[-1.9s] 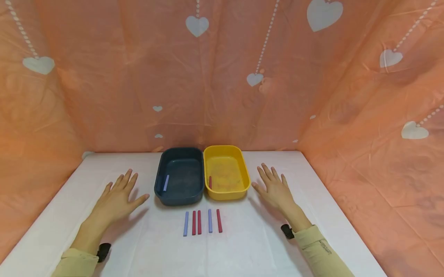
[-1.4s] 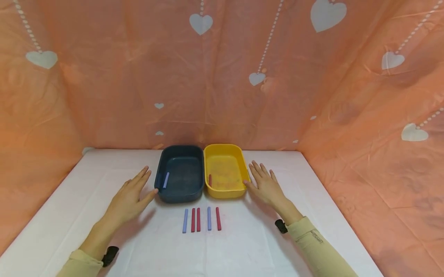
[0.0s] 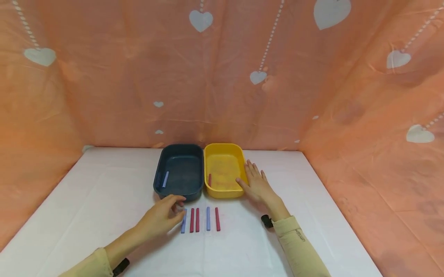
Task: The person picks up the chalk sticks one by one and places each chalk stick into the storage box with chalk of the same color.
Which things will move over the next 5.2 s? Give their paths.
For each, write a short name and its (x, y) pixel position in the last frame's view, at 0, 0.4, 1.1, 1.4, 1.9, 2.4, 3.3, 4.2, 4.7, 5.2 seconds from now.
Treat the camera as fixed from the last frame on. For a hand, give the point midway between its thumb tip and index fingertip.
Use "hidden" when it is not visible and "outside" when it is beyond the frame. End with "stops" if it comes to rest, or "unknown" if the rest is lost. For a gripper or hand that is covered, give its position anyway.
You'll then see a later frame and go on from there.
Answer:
blue chalk stick: (184, 221) (184, 221) (184, 221) (185, 221) (185, 221) (185, 216) (186, 187) (187, 175) (191, 176) (194, 179)
left hand: (182, 208) (184, 215) (186, 219) (187, 218) (187, 217) (186, 212) (185, 183) (185, 171) (189, 173) (192, 175)

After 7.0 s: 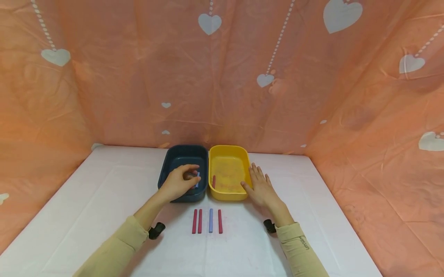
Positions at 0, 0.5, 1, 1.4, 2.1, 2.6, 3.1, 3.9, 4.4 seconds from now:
red chalk stick: (194, 222) (194, 222) (194, 222) (194, 222) (195, 221) (195, 221) (196, 220) (198, 216) (203, 202)
left hand: (196, 173) (197, 186) (199, 208) (195, 215) (195, 219) (195, 219) (196, 219) (198, 214) (203, 198)

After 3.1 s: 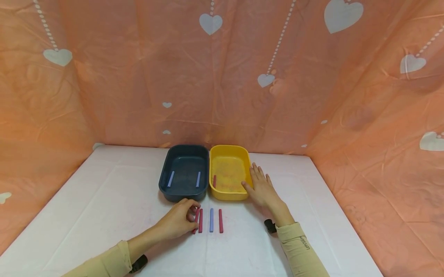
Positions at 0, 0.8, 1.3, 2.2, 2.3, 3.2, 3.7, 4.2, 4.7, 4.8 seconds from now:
red chalk stick: (196, 220) (199, 215) (204, 201) (222, 176) (223, 175) (236, 174) (236, 178) stops
left hand: (196, 218) (198, 213) (203, 197) (221, 173) (222, 172) (234, 172) (234, 176) stops

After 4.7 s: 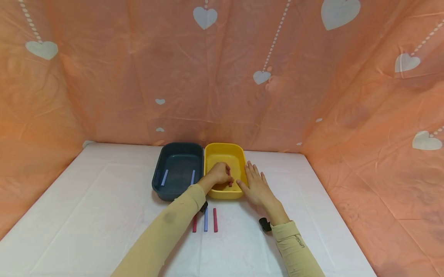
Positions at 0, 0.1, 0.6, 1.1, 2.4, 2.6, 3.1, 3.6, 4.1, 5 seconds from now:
left hand: (229, 176) (229, 174) (229, 168) (226, 167) (208, 198) (205, 204) (199, 216) (195, 218) (196, 219) (200, 218)

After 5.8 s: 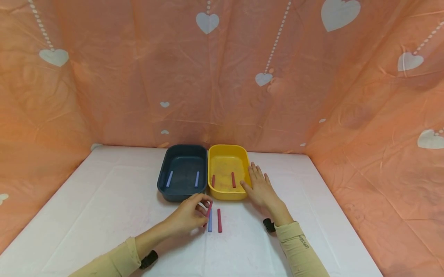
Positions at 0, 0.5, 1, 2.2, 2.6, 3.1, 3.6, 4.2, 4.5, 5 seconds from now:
red chalk stick: (207, 215) (215, 195) (224, 176) (239, 173) (242, 176) (241, 178) stops
left hand: (208, 211) (214, 192) (223, 174) (237, 171) (240, 173) (240, 176) (239, 179) (240, 173) stops

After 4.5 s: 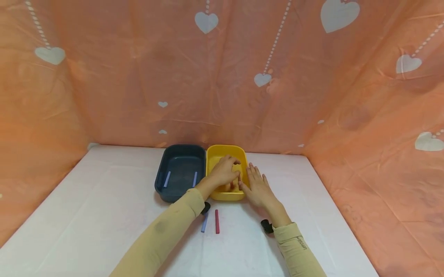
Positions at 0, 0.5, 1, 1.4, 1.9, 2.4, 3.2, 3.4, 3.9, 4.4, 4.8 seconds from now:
left hand: (238, 168) (236, 172) (226, 183) (215, 195) (208, 208) (206, 217) (208, 220) (208, 219) (209, 220) (209, 218) (208, 211)

